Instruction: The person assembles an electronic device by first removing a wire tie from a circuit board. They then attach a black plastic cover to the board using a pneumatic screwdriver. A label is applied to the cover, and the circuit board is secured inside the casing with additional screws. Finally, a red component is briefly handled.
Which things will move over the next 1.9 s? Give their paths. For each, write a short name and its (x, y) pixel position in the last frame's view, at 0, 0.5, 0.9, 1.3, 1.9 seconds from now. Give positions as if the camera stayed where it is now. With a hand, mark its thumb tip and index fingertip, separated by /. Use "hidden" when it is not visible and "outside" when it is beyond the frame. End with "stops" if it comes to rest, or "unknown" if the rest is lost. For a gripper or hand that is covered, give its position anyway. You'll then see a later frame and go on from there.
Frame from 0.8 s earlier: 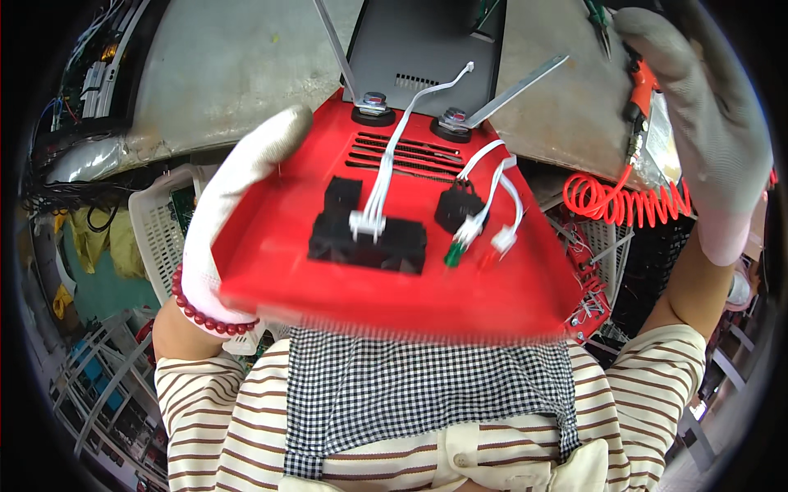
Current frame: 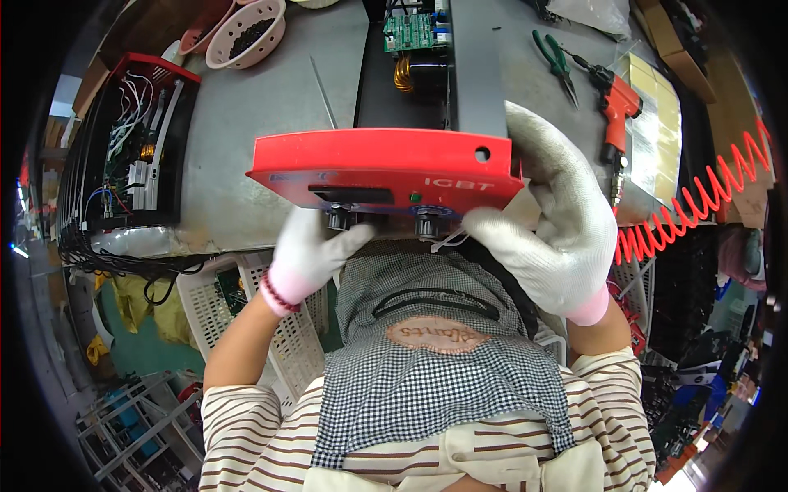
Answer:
black device casing with red front panel: (406, 133) (473, 104) (497, 102) (500, 112) (482, 96)
red pneumatic screwdriver: (619, 105) (619, 105) (619, 105) (619, 105) (635, 119)
left hand: (365, 225)/(347, 183) (416, 215)/(393, 170) (335, 182)/(326, 122) (277, 30)/(275, 26) (249, 8)/(245, 9)
right hand: (472, 224)/(501, 108) (599, 174)/(600, 110) (630, 157)/(642, 148) (619, 131)/(631, 133) (625, 134)/(625, 138)

